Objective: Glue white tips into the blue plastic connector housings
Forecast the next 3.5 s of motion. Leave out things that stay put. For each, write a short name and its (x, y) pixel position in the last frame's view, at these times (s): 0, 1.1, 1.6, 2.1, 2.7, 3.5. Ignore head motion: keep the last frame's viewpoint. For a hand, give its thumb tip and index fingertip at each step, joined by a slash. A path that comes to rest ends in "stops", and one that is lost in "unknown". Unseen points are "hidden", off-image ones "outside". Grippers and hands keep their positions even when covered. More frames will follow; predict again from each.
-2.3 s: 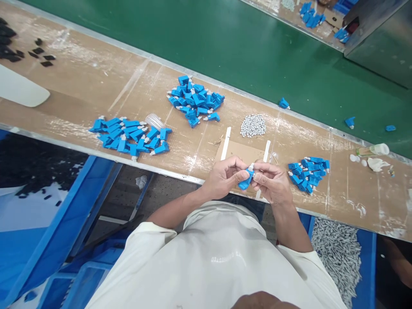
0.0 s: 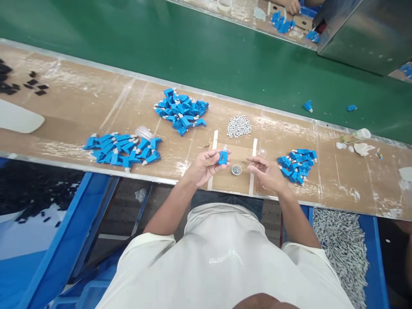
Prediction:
blue connector housing with white tip: (223, 157) (223, 161) (213, 159) (220, 164) (225, 167) (220, 166)
thin glue applicator stick: (243, 160) (232, 168) (239, 165) (247, 161) (242, 164) (251, 160)
left hand: (223, 155)/(228, 155) (222, 168)/(220, 161) (215, 157)/(219, 156) (225, 162)/(228, 165) (231, 164)/(235, 172) (225, 164)/(232, 171)
right hand: (246, 165)/(245, 160) (234, 170)/(230, 172) (239, 165)/(235, 168) (254, 157)/(252, 158) (250, 163)/(246, 164) (255, 160)/(251, 160)

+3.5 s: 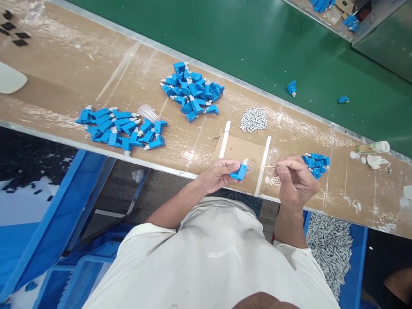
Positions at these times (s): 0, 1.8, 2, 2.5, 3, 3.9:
blue connector housing with white tip: (240, 172) (227, 170) (228, 173) (225, 174) (229, 158) (233, 153)
blue connector housing with white tip: (292, 88) hidden (321, 133) (318, 152) hidden hidden
left hand: (241, 165)/(245, 172) (229, 161)/(229, 167) (230, 165)/(229, 168) (227, 168)/(227, 169) (230, 154)/(231, 151) (235, 149)/(236, 146)
right hand: (276, 166)/(271, 165) (320, 92)/(325, 92) (320, 129)/(315, 129) (324, 148)/(318, 143) (276, 156)/(272, 156) unknown

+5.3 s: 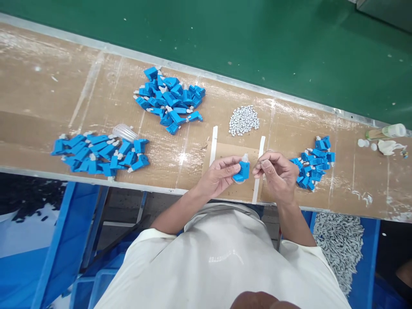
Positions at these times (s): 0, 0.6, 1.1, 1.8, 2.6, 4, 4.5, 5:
blue connector housing with white tip: hidden hidden hidden hidden hidden (281, 162) (256, 175) (253, 182)
left hand: (242, 166)/(245, 163) (242, 166)/(244, 163) (241, 168)/(245, 163) (245, 175)/(246, 174) (185, 105)/(186, 100) (274, 177)/(275, 158) (255, 186)/(254, 172) (254, 186)/(255, 180)
right hand: (262, 162)/(258, 162) (253, 167)/(251, 168) (248, 166)/(246, 167) (249, 174)/(247, 164) (305, 171)/(300, 167) (283, 165)/(281, 155) (261, 181)/(262, 167) (259, 181)/(249, 177)

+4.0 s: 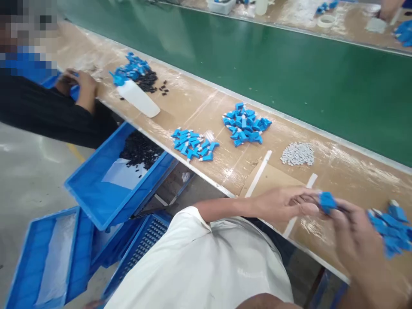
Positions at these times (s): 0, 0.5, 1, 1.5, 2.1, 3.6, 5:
blue connector housing with white tip: (327, 202) (298, 203) (292, 208) (269, 204) (258, 182) (273, 202) (262, 191)
thin glue applicator stick: hidden hidden hidden (303, 189) (280, 199) (287, 204) hidden
left hand: (318, 210)/(321, 196) (296, 210)/(295, 200) (295, 209)/(293, 208) (271, 199)/(273, 204) (261, 179)/(262, 180) (276, 197)/(277, 204) (265, 188)/(267, 189)
right hand: (330, 205)/(328, 197) (302, 209)/(306, 198) (300, 208)/(288, 204) (305, 209)/(296, 191) (278, 198)/(274, 196) (292, 207)/(284, 204) (281, 165)/(279, 168)

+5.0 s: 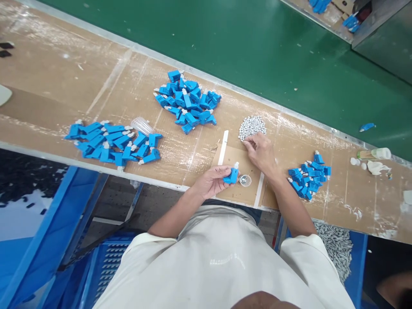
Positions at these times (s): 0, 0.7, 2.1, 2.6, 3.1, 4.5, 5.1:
blue connector housing with white tip: (232, 176) (228, 163) (216, 169) (211, 221) (233, 224) (254, 203) (254, 199)
left hand: (234, 172)/(236, 172) (228, 161)/(230, 158) (217, 165)/(211, 170) (221, 220)/(217, 216) (236, 228)/(236, 212) (258, 204)/(254, 196) (258, 201)/(256, 193)
right hand: (245, 142)/(243, 145) (240, 133)/(244, 138) unknown

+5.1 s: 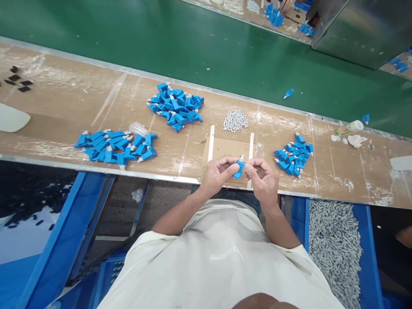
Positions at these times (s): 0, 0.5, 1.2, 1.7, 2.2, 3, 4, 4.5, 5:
blue connector housing with white tip: (289, 93) (289, 93) (289, 93) (289, 93) (289, 93) (259, 79) (224, 152) (215, 152) (212, 152)
thin glue applicator stick: hidden hidden hidden hidden (268, 156) hidden (238, 158) stops
right hand: (242, 165)/(245, 167) (246, 167)/(244, 163) (249, 165)/(245, 158) (263, 173)/(259, 170) (270, 160)/(269, 159) (251, 84)/(251, 87) (239, 159)/(238, 156) (235, 158)/(233, 159) (238, 157)/(235, 160)

